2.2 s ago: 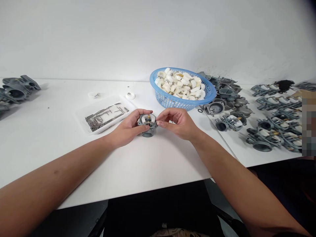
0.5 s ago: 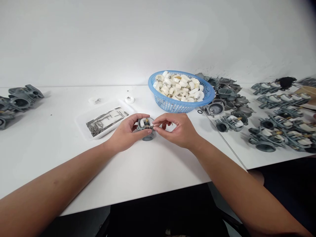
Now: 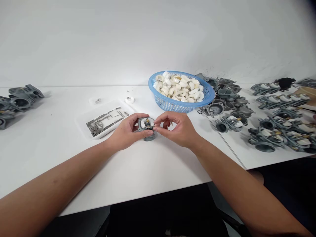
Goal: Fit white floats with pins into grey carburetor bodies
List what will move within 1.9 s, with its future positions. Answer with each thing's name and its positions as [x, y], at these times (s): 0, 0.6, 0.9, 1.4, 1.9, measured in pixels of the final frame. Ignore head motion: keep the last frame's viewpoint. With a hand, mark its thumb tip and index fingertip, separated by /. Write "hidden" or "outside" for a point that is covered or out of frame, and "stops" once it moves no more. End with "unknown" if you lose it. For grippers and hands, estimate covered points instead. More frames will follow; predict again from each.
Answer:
right hand: [155, 129]/[155, 126] [155, 128]/[155, 123] [155, 128]/[155, 124] [151, 144]/[147, 116] [149, 148]/[146, 121]

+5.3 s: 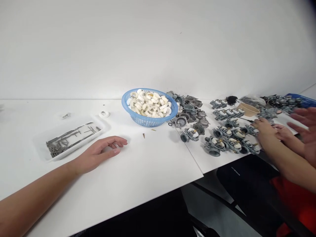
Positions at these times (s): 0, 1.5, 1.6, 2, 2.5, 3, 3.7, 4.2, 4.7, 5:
grey carburetor body: hidden hidden hidden outside outside outside [26, 93] [114, 128] [125, 142] [125, 143]
white plastic float: hidden [164, 99] [145, 118] [126, 142] [121, 143] [121, 145] [127, 138] [136, 123] [129, 123] [125, 127]
left hand: [120, 147]/[125, 144] [74, 134]/[73, 133] unknown

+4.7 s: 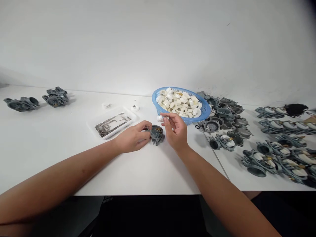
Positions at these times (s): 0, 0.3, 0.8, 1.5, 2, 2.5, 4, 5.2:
grey carburetor body: [157, 134] [156, 136] [157, 133] [153, 131] [155, 132] [156, 136] [152, 133] [150, 133]
white plastic float: [160, 118] [155, 121] [157, 122] [156, 123] [158, 121] [158, 122] [153, 117] hidden
left hand: [149, 138]/[147, 141] [149, 139]/[147, 139] [157, 143]/[156, 129] [148, 133]/[156, 132] [149, 135]/[152, 130] [147, 135]/[150, 137] [148, 141]/[150, 126] [155, 112]/[150, 108]
right hand: [164, 119]/[162, 116] [158, 123]/[157, 122] [158, 122]/[159, 121] [157, 125]/[160, 125] [158, 124]/[161, 123] [158, 126]/[157, 123] [158, 121]/[159, 122] [141, 147]/[150, 124]

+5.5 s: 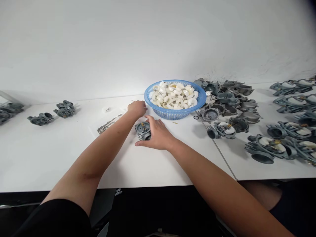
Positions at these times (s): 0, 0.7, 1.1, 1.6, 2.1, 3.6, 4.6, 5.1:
white plastic float: hidden [137, 118] [138, 122] [143, 120] [142, 119] [143, 125] stops
left hand: [146, 108]/[144, 108] [136, 122]/[136, 121] [136, 126]/[132, 122] [139, 126]/[140, 119] [140, 125]/[135, 120] [142, 132]/[142, 120] [143, 132]/[142, 123] [143, 133]/[138, 126]
right hand: [134, 145]/[144, 117] [140, 124]/[141, 118] [142, 125]/[139, 121] [148, 121]/[143, 118] [148, 122]/[143, 116] [141, 142]/[142, 124] [138, 143]/[143, 127] [137, 144]/[142, 126]

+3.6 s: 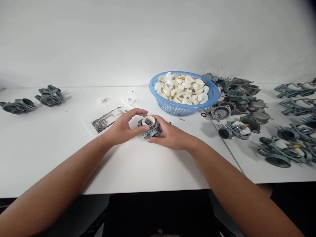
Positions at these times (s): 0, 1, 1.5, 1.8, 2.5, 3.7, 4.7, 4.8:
white plastic float: [149, 120] [148, 122] [150, 122] [149, 122] [149, 122] [149, 122] [144, 116] [141, 112]
left hand: [148, 129]/[147, 114] [149, 129]/[148, 119] [150, 130]/[144, 122] [149, 131]/[142, 122] [148, 132]/[145, 109] [150, 132]/[150, 117] [149, 123]/[145, 111] [144, 117]/[140, 107]
right hand: [147, 140]/[147, 119] [144, 142]/[149, 123] [143, 143]/[148, 121] [143, 142]/[147, 122] [142, 141]/[150, 124] [142, 142]/[149, 123] [144, 138]/[149, 110] [144, 139]/[150, 109]

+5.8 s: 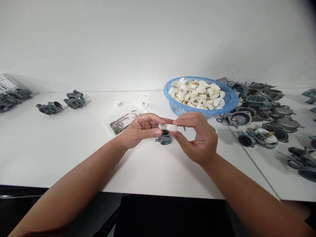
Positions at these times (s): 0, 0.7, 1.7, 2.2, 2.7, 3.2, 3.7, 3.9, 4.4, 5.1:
white plastic float: hidden hidden hidden hidden [181, 109] [171, 125] [168, 126] [169, 123] [173, 123] [169, 123]
left hand: [162, 131]/[164, 126] [153, 117]/[152, 117] [126, 126]/[128, 122] [125, 127]/[129, 122] [130, 117]/[131, 113] [163, 130]/[169, 114] [162, 123]/[167, 120] [166, 126]/[162, 126] [173, 130]/[168, 129] [165, 123]/[161, 109]
right hand: [170, 130]/[173, 127] [182, 121]/[184, 116] [198, 111]/[195, 107] [201, 107]/[199, 104] [183, 115]/[185, 102] [176, 132]/[176, 115] [172, 136]/[170, 115] [170, 135]/[172, 119] [173, 130]/[169, 117] [173, 129]/[168, 125]

